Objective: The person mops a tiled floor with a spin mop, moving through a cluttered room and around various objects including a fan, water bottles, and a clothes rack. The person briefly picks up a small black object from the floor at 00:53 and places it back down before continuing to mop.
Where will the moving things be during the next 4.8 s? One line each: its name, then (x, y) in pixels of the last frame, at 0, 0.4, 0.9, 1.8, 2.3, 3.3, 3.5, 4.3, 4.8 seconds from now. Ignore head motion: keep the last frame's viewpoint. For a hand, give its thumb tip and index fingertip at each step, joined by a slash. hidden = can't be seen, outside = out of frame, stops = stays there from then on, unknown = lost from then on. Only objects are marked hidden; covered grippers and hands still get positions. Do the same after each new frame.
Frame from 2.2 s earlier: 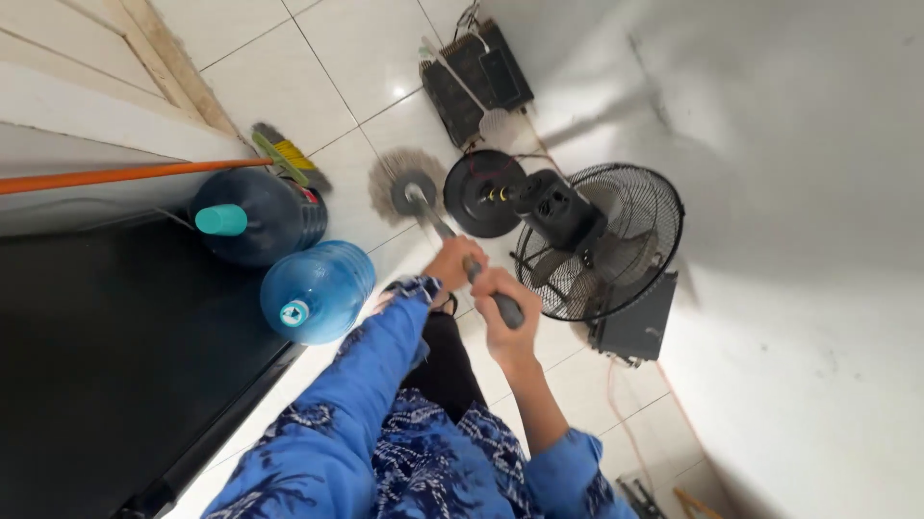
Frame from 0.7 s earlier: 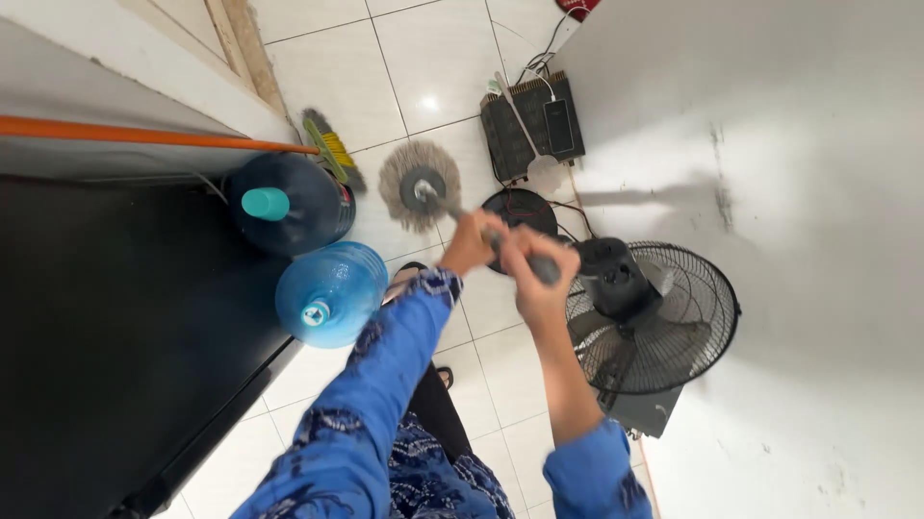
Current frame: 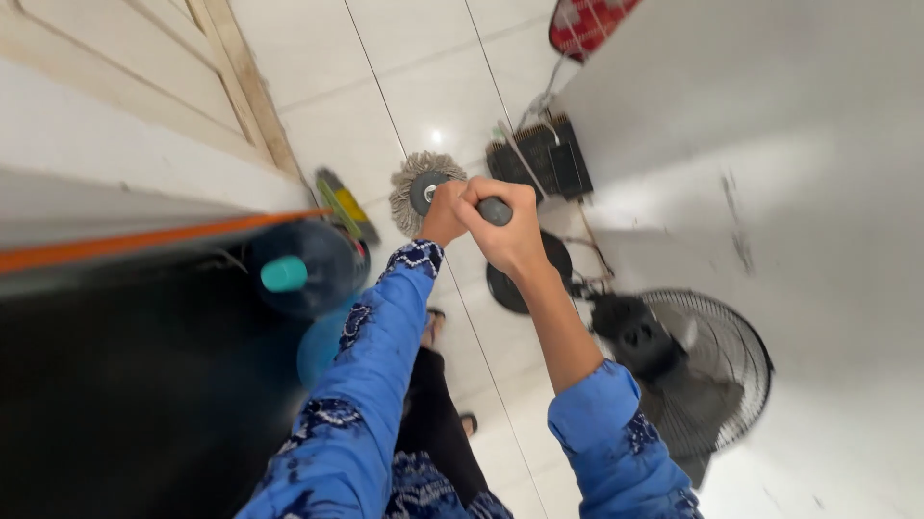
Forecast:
spin mop with gray handle: (429, 193) (416, 69) (436, 209) (486, 302) (474, 159) (475, 79) outside (369, 29) (380, 27)
left hand: (479, 203)/(466, 211) (464, 118)/(451, 123) (488, 220)/(477, 225) (518, 314)/(498, 320) (506, 199)/(501, 203) (511, 99)/(508, 106) (535, 49)/(535, 59) (432, 28)/(429, 44) (456, 42)/(459, 47)
right hand: (460, 202)/(468, 226) (427, 130)/(439, 142) (479, 248)/(491, 266) (533, 368)/(536, 397) (511, 208)/(515, 237) (509, 51)/(523, 71) outside outside outside

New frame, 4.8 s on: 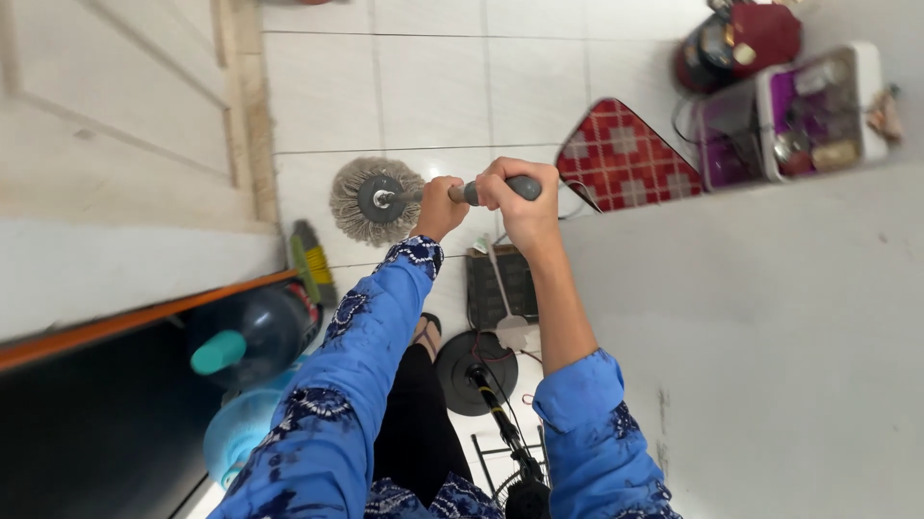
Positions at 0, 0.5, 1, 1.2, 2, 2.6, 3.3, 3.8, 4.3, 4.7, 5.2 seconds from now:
spin mop with gray handle: (383, 199) (565, 170) (446, 222) (390, 253) (535, 228) (414, 311) (405, 494) outside outside outside outside
left hand: (458, 197)/(460, 205) (587, 201)/(574, 209) (492, 227)/(483, 239) (449, 256)/(437, 267) (543, 251)/(529, 257) (477, 305)/(458, 314) (426, 479)/(422, 487) outside outside outside outside
right hand: (485, 182)/(491, 210) (618, 202)/(620, 229) (500, 238)/(505, 259) (450, 282)/(459, 304) (577, 268)/(583, 294) (465, 353)/(476, 383) outside outside outside outside outside

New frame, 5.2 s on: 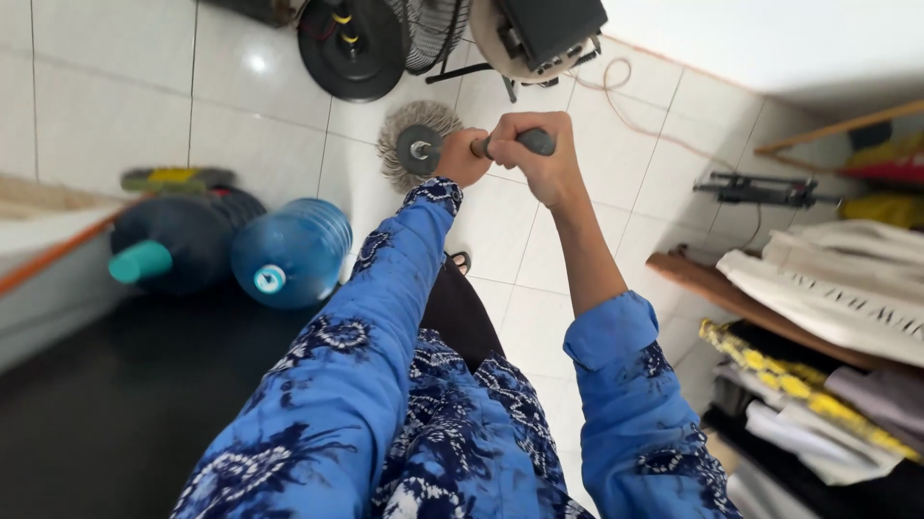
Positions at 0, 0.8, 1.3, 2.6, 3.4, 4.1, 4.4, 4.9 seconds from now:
spin mop with gray handle: (420, 150) (530, 129) (494, 119) (693, 193) (707, 149) (813, 291) (819, 302) (897, 167)
left hand: (490, 144)/(475, 154) (565, 159)/(554, 162) (562, 147)/(542, 156) (702, 236)/(677, 240) (672, 223)/(658, 220) (748, 314)/(736, 311) (735, 310)/(724, 308) (805, 214)/(806, 210)
right hand: (489, 147)/(502, 165) (598, 159)/(598, 179) (573, 132)/(583, 154) (791, 239)/(784, 256) (807, 223)/(792, 246) (866, 344)/(863, 354) (879, 348)/(879, 356) outside

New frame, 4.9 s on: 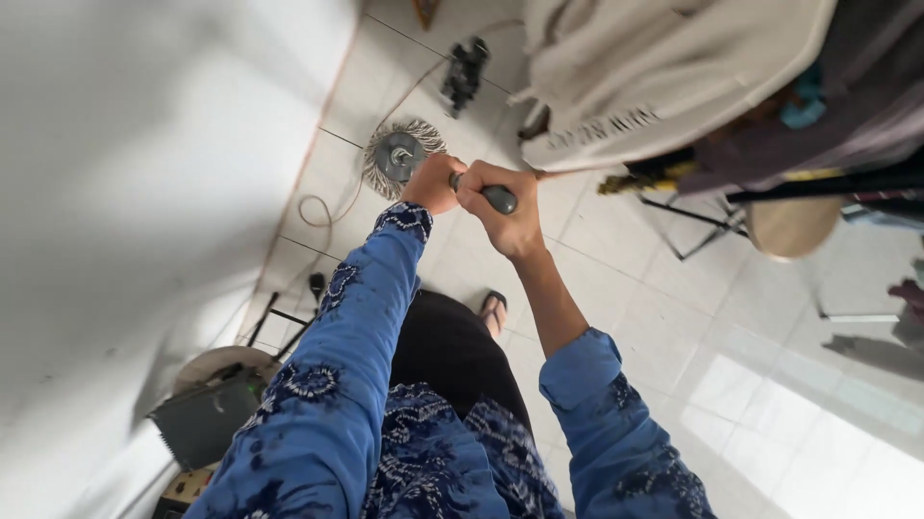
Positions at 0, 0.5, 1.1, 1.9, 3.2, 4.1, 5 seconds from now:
spin mop with gray handle: (401, 157) (348, 92) (487, 210) (394, 134) (468, 130) (471, 155) (471, 155)
left hand: (461, 182)/(453, 195) (440, 132)/(443, 139) (536, 263)/(537, 265) (446, 176)/(431, 180) (506, 145)/(505, 123) (440, 106)/(426, 76) (472, 75)/(460, 101)
right hand: (461, 189)/(471, 211) (410, 130)/(411, 152) (545, 256)/(536, 268) (441, 181)/(441, 200) (462, 110)/(468, 75) (474, 116)/(493, 95) (473, 72)/(481, 65)

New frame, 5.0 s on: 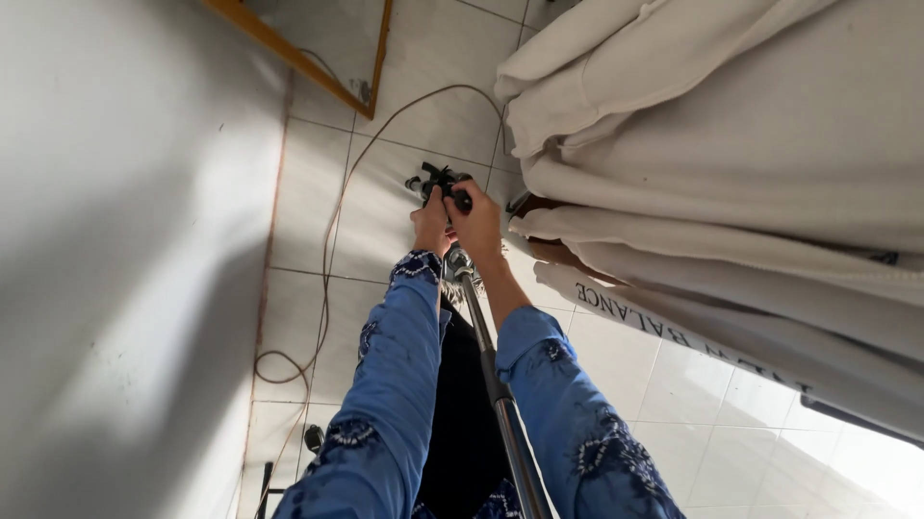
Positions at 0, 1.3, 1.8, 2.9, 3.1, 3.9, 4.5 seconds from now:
spin mop with gray handle: (462, 270) (462, 270) (462, 270) (462, 270) (462, 270) (472, 297) (459, 227)
small black folded tripod: (440, 186) (312, 207) (253, 274) (251, 295) stops
left hand: (439, 185)/(428, 208) (334, 206)/(324, 219) (266, 272)/(275, 286) (254, 297)/(251, 305) (283, 294)/(281, 290) (537, 420)/(549, 403) (557, 278)/(545, 286)
right hand: (443, 198)/(451, 186) (334, 240)/(329, 221) (283, 304)/(269, 284) (288, 299)/(266, 281) (342, 265)/(327, 251) outside (651, 347)/(657, 388)

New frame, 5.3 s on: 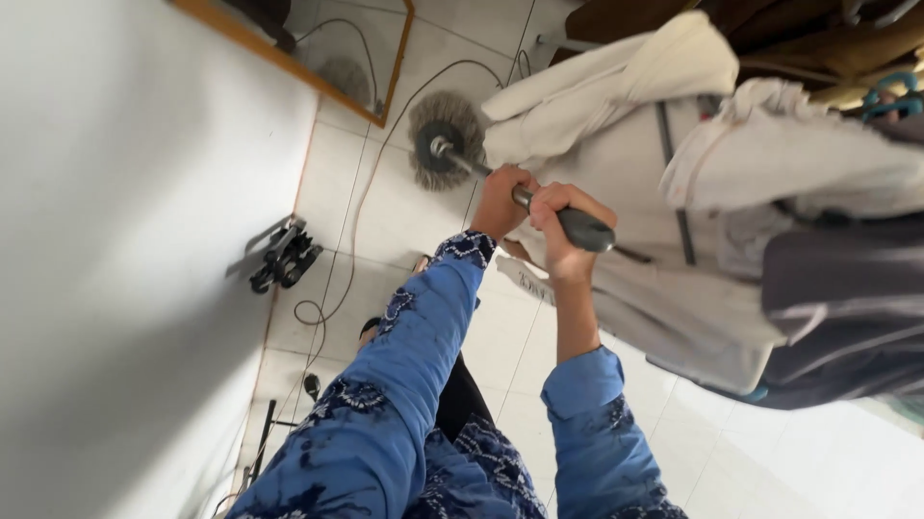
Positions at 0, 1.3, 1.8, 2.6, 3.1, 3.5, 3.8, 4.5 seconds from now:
spin mop with gray handle: (440, 146) (455, 221) (427, 246) (448, 208) (408, 253) (387, 299) (438, 250) (386, 301)
left hand: (538, 189)/(523, 199) (508, 308)/(498, 313) (511, 308)/(505, 319) (492, 243)/(497, 240) (480, 288)/(481, 288) (452, 321)/(445, 329) (493, 286)/(494, 276) (439, 346)/(427, 356)
right hand: (533, 196)/(543, 226) (496, 377)/(490, 396) (531, 360)/(530, 383) (471, 308)/(467, 317) (456, 357)/(453, 363) (436, 409)/(438, 410) (480, 390)/(478, 417) (431, 430)/(436, 451)

